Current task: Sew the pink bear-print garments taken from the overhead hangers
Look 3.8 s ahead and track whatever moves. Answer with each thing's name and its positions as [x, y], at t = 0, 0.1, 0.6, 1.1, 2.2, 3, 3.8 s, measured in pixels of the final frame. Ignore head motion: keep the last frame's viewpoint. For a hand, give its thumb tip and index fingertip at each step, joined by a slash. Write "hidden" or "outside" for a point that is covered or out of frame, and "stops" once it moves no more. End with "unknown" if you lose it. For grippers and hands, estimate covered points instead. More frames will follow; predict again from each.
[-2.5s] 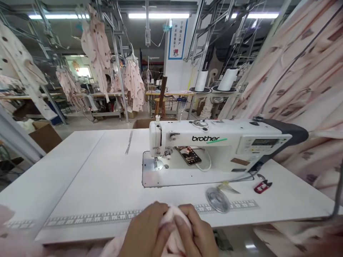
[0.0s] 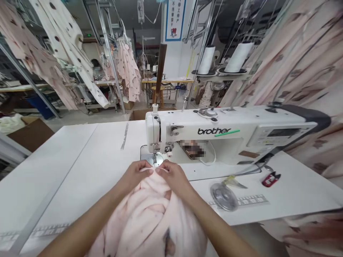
pink bear-print garment: [151, 218] [153, 211] [154, 207] [153, 205] [154, 210] [155, 210] [156, 199]
left hand: [155, 167]/[153, 170] [154, 165]/[154, 169] [152, 159]/[154, 161] [151, 158]/[152, 160] [150, 156]/[152, 155] stops
right hand: [158, 166]/[160, 170] [159, 165]/[161, 168] [161, 159]/[161, 162] [162, 159]/[162, 161] [162, 156]/[163, 158] [161, 156]/[163, 157] [168, 153]/[164, 158]

